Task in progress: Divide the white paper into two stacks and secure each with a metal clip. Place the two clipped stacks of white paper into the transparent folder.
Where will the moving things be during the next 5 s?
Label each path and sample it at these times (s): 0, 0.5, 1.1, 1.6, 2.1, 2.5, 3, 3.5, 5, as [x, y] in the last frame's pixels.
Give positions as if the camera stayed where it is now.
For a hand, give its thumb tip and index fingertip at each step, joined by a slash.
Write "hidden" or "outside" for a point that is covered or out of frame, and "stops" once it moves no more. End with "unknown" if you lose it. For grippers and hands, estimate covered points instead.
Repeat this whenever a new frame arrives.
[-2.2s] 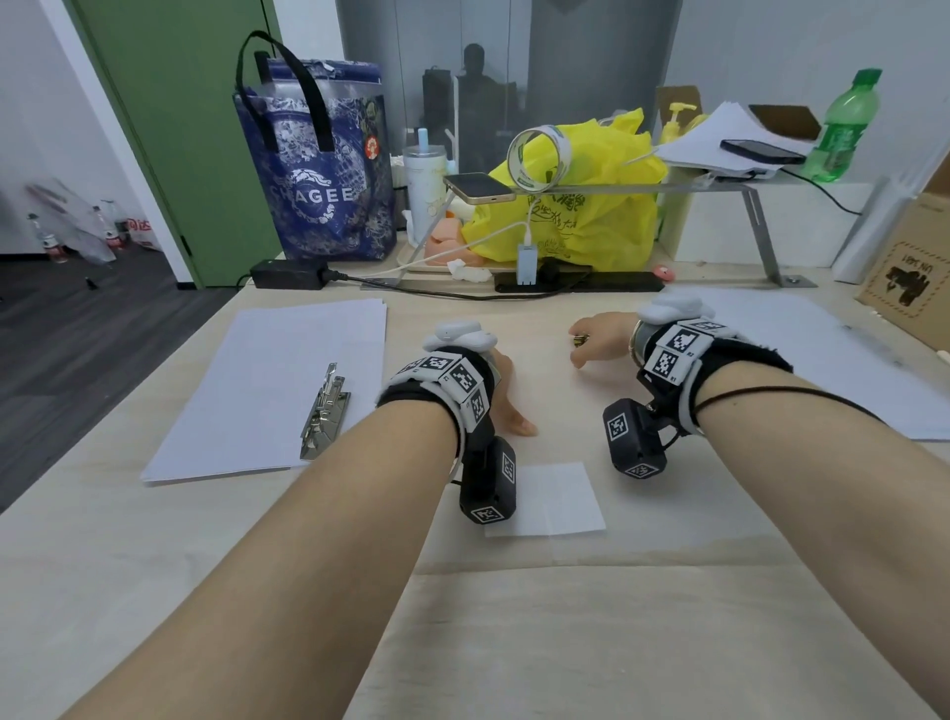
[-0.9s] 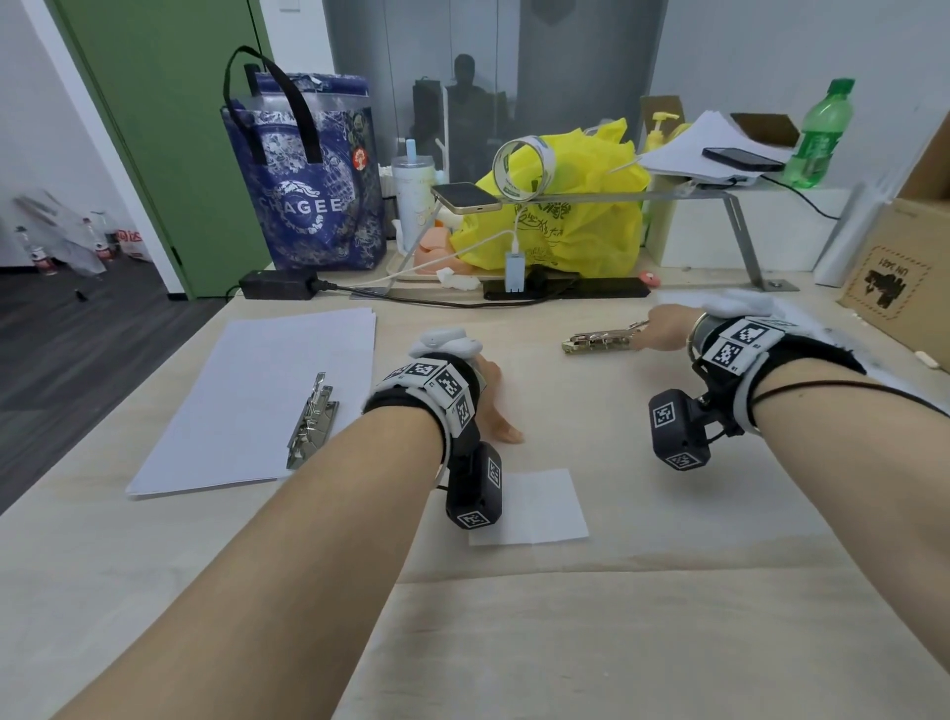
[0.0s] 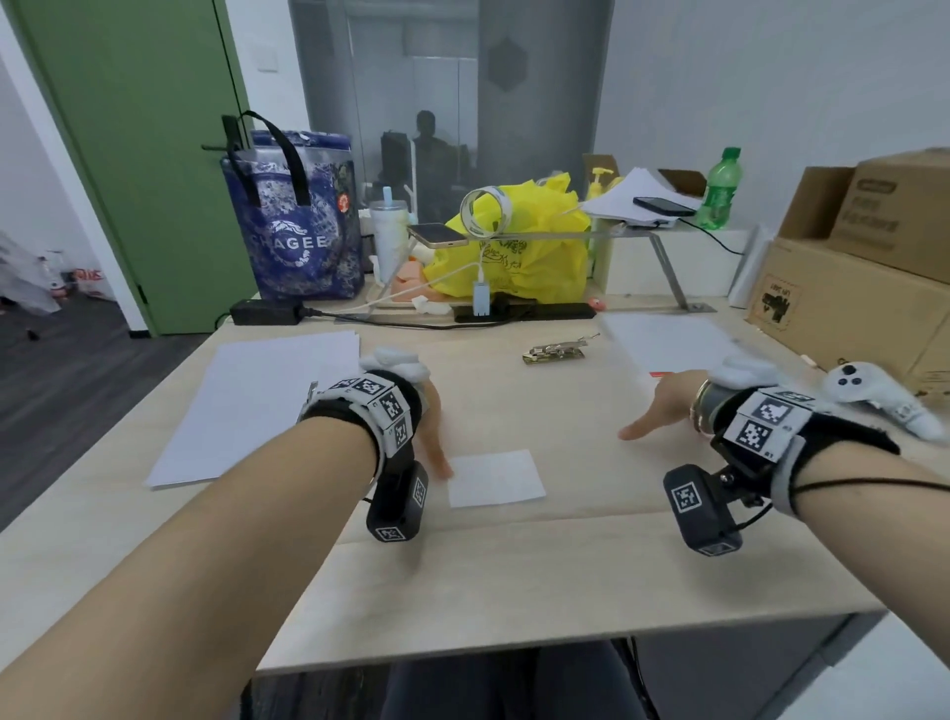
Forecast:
transparent folder: [497, 416] [531, 403] [562, 395] [549, 394] stops
stack of white paper: [260, 398] [260, 398] [260, 398] [260, 398] [285, 393] [266, 394] [260, 394] [265, 392] [444, 308]
metal clip: [311, 423] [311, 423] [311, 423] [387, 397] stops
left hand: [464, 486]/[426, 414] [485, 470]/[456, 406] [519, 465]/[479, 413] [396, 379]/[372, 355] [285, 409]/[234, 401] [274, 428]/[219, 426] [275, 430]/[221, 430] [275, 427]/[222, 430] [381, 334]/[370, 355]
right hand: [615, 422]/[664, 397] [663, 404]/[688, 371] [641, 394]/[675, 381] [481, 384]/[508, 356] [356, 406]/[368, 386] [312, 423]/[337, 410] [287, 433]/[313, 419] [312, 397]/[304, 379] [536, 323]/[541, 330]

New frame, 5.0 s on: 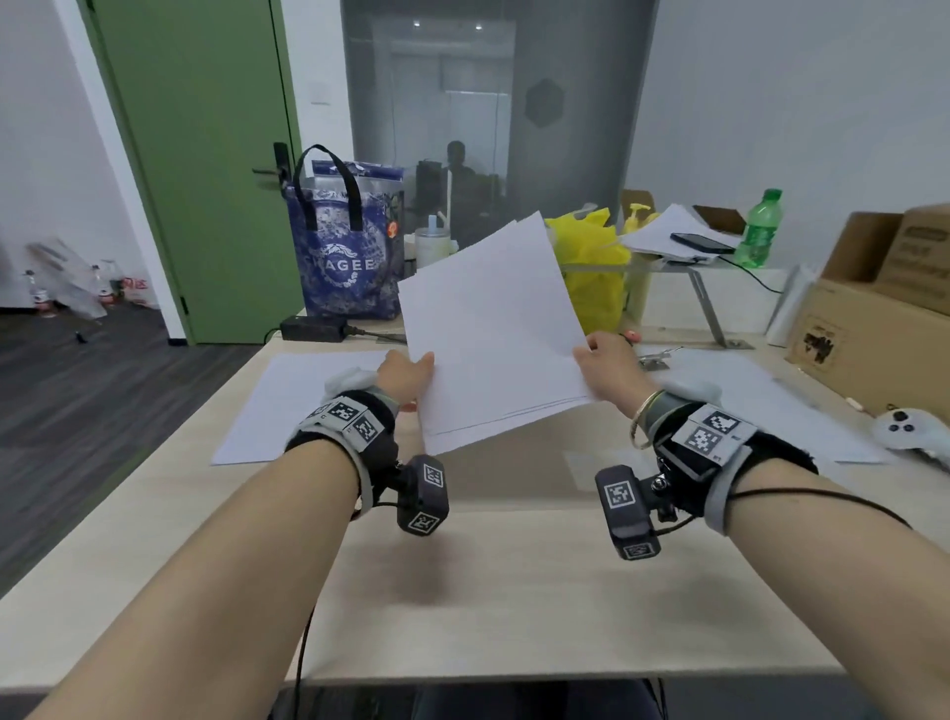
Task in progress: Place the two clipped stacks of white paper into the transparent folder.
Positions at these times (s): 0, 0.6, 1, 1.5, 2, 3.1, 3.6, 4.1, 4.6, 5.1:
stack of white paper: [494, 334] [538, 324] [545, 311] [558, 323] [565, 324] [558, 396] [528, 407] [516, 418] stops
left hand: [431, 356]/[416, 375] [465, 348]/[465, 326] [480, 335]/[464, 313] [477, 326]/[465, 307] [478, 348]/[467, 330] [434, 375]/[429, 379] [428, 389]/[433, 396] [436, 371]/[434, 386] [436, 381]/[438, 395] [441, 427]/[419, 410]
right hand: [582, 352]/[589, 360] [596, 364]/[603, 349] [607, 301]/[625, 273] [621, 296]/[633, 276] [624, 328]/[631, 312] [610, 380]/[602, 382] [579, 403]/[580, 404] [570, 417]/[575, 418] stops

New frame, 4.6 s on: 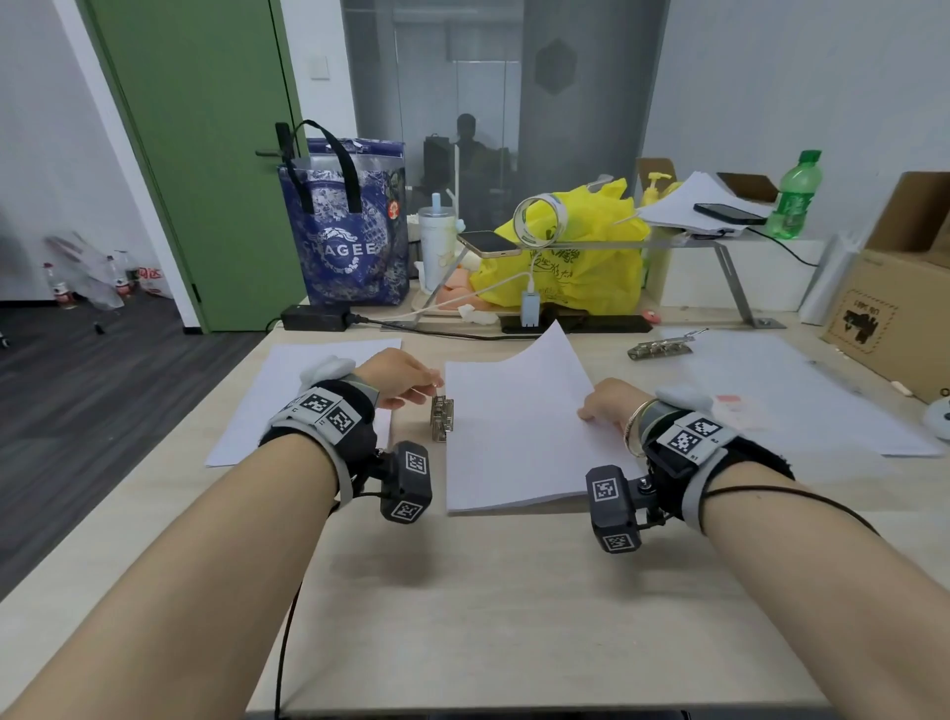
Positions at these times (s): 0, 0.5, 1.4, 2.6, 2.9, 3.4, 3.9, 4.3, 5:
transparent folder: [705, 404] [705, 404] [705, 404] [705, 404] [705, 404] [705, 404] [750, 437] [700, 445] [580, 502]
stack of white paper: [522, 425] [530, 422] [516, 423] [515, 466] [515, 466] [515, 466] [504, 480] [442, 426] [380, 432]
stack of white paper: [289, 389] [289, 389] [289, 389] [328, 347] [360, 295] [539, 335] [603, 417] [561, 425] [507, 403]
left hand: [440, 373]/[443, 388] [447, 423]/[424, 404] [441, 413]/[405, 374] [250, 391]/[247, 390] [294, 348]/[290, 345] [459, 366]/[447, 356] [520, 424]/[482, 419] [462, 420]/[421, 426] [388, 397]/[355, 410]
right hand: [592, 401]/[600, 408] [592, 408]/[595, 414] [578, 400]/[607, 370] [482, 452]/[502, 411] [496, 339]/[523, 380] [591, 375]/[594, 367] [678, 405]/[686, 409] [634, 414]/[633, 418] [579, 386]/[576, 397]

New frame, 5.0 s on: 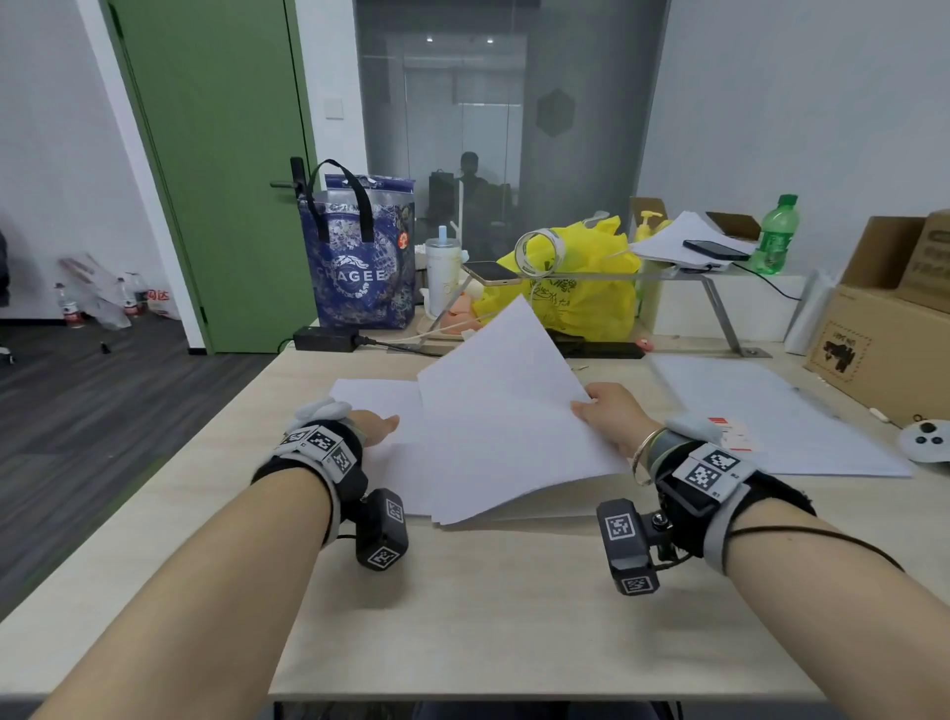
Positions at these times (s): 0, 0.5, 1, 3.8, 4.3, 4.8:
transparent folder: [572, 497] [543, 484] stops
stack of white paper: [389, 442] [357, 433] stops
stack of white paper: [508, 416] [525, 360] [567, 337] [562, 459] stops
left hand: [395, 413]/[364, 425] [458, 353]/[464, 344] [495, 312]/[484, 306] unknown
right hand: [574, 405]/[571, 415] [595, 377]/[594, 369] [624, 321]/[652, 291] [625, 417]/[623, 416] unknown

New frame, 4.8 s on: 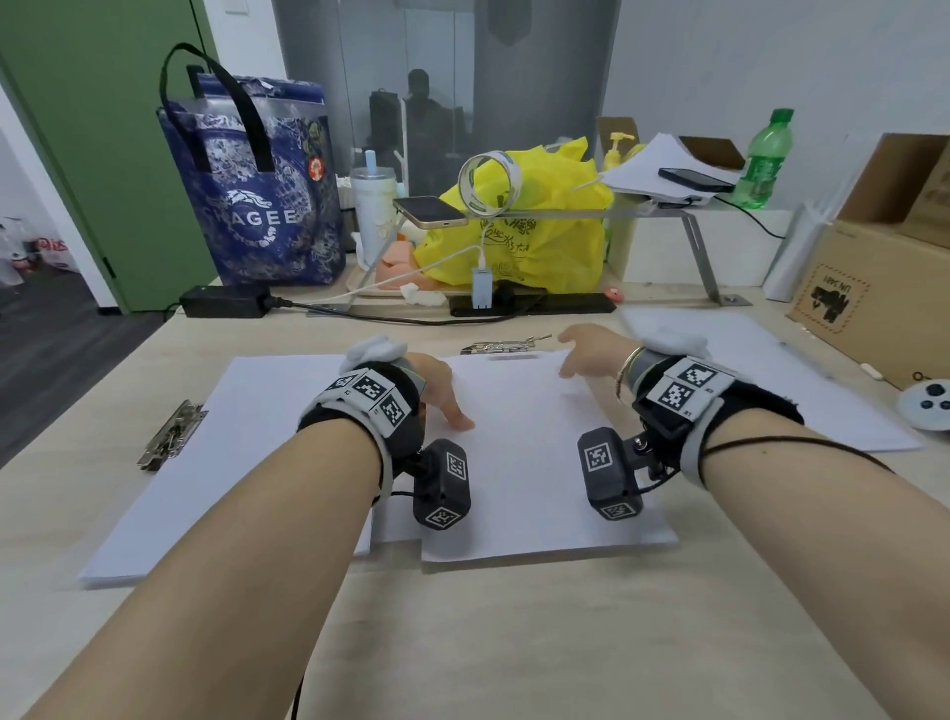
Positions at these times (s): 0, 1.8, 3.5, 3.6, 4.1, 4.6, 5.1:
transparent folder: [396, 512] [396, 512] [408, 449] [407, 446] [438, 432] [441, 435] [472, 444]
stack of white paper: [252, 453] [252, 453] [292, 449] [292, 450] [319, 430] [345, 395] [430, 338]
stack of white paper: [522, 453] [512, 475] [531, 445] stops
metal clip: [172, 434] [172, 434] [172, 434] [172, 434] [201, 403] [243, 285] hidden
left hand: [474, 424]/[443, 388] [474, 427]/[449, 378] [232, 454]/[173, 446] [230, 454]/[168, 450] [235, 459]/[177, 456] [225, 327]/[229, 313] [467, 213]/[444, 235]
right hand: [564, 369]/[570, 342] [479, 358]/[478, 366] [458, 574]/[452, 455] [466, 577]/[457, 458] [489, 543]/[489, 429] [432, 489]/[460, 402] [431, 486]/[418, 414]

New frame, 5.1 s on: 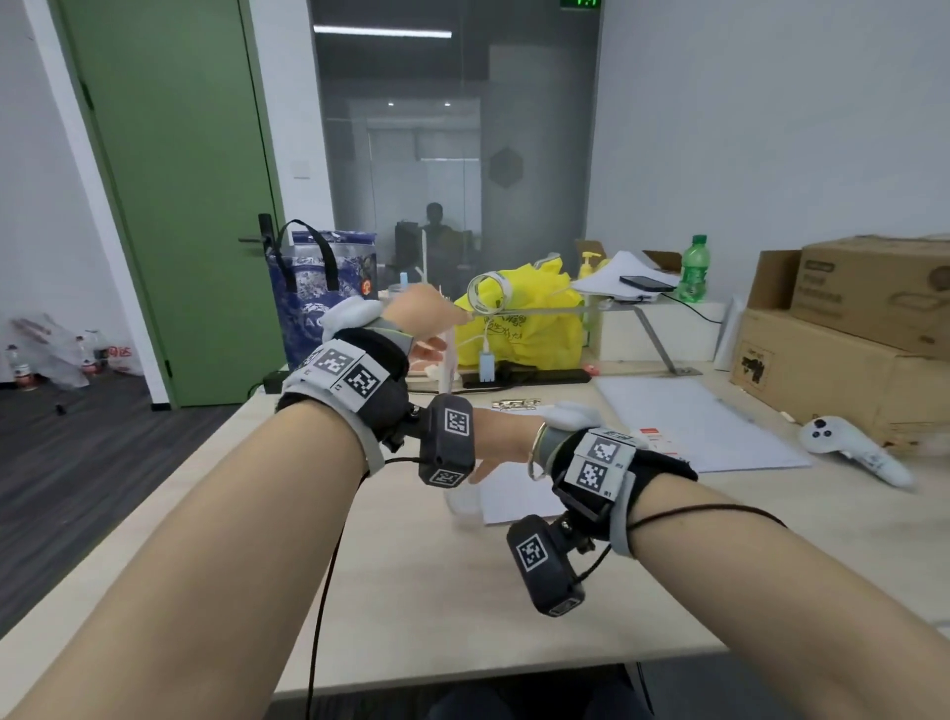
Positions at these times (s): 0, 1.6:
transparent folder: [475, 453] [542, 448]
stack of white paper: [448, 379] [540, 448]
left hand: [467, 313]/[455, 324] [495, 450]/[493, 461]
right hand: [450, 461]/[441, 428] [595, 485]/[614, 471]

